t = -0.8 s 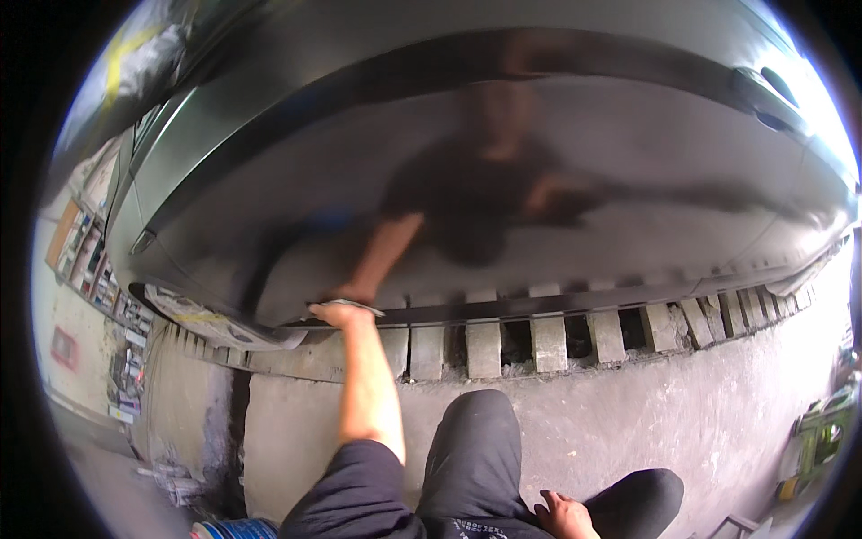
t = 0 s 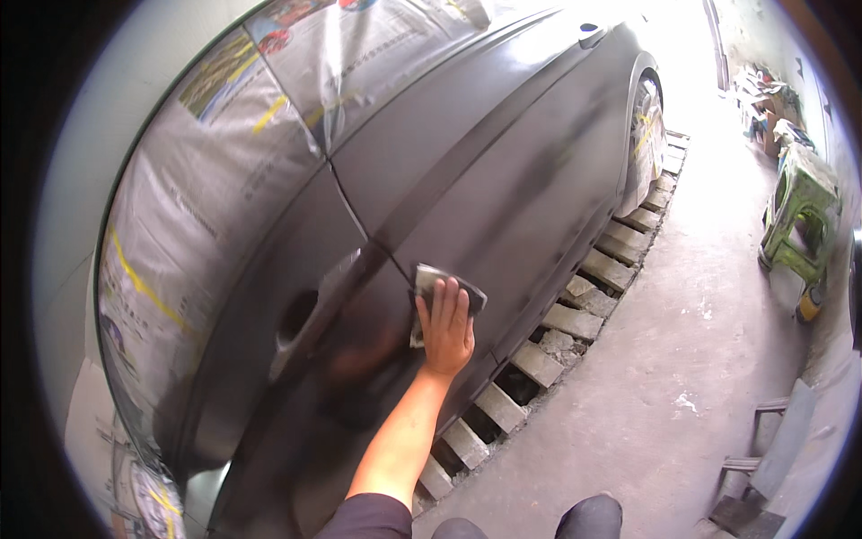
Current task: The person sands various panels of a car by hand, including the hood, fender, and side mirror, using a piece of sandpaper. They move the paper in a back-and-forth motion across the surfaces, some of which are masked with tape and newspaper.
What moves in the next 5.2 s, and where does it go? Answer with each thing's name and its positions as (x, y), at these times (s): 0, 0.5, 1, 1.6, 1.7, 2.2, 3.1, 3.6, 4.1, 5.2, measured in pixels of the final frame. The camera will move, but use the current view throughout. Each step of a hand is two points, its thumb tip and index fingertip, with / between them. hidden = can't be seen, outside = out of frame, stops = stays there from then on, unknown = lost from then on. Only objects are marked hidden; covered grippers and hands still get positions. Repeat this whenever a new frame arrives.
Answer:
folded gray sandpaper sheet: (444, 302) (389, 176) (505, 87) (483, 132) (526, 104) (637, 109) (716, 59) (724, 53) outside outside
left hand: (467, 317)/(459, 287) (442, 174)/(409, 140) (543, 93)/(531, 71) (519, 141)/(506, 112) (542, 118)/(531, 93) (632, 92)/(629, 98) (699, 46)/(717, 56) (710, 46)/(717, 55) (624, 35)/(626, 43) (594, 64)/(599, 69)
right hand: outside outside/(576, 538) (685, 451)/(686, 452) (715, 318)/(714, 324) (720, 306)/(718, 311) (769, 251)/(765, 260) (732, 63)/(728, 70) (735, 43)/(724, 56) outside outside

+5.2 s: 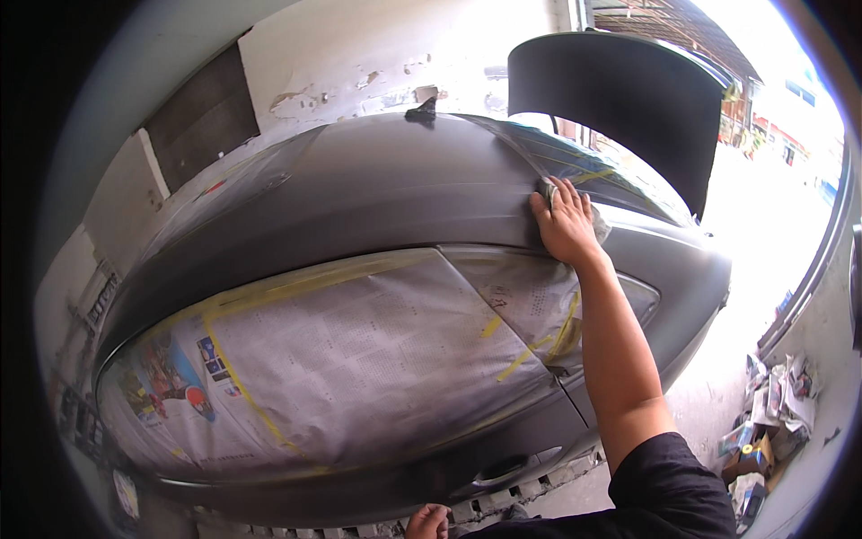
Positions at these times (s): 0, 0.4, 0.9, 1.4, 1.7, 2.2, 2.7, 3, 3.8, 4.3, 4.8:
folded gray sandpaper sheet: (572, 213) (354, 222) (313, 237) (194, 276) (257, 240) (624, 245) (551, 227) (670, 272) (678, 307) (591, 394) (557, 414)
left hand: (439, 510)/(443, 512) (430, 511)/(435, 512) (384, 524)/(390, 527) (380, 523)/(386, 525) (383, 523)/(390, 526) (435, 511)/(441, 514) (478, 496)/(483, 500) (470, 505)/(474, 508) (502, 498)/(505, 499) (504, 501)/(506, 502) (465, 532)/(470, 533)
right hand: (528, 198)/(545, 178) (290, 235)/(317, 197) (264, 257)/(283, 209) (166, 323)/(166, 277) (212, 280)/(222, 233) (603, 224)/(615, 204) (512, 234)/(527, 193) (653, 245)/(668, 240) (664, 286)/(678, 283) (578, 399)/(590, 365) (526, 416)/(551, 386)

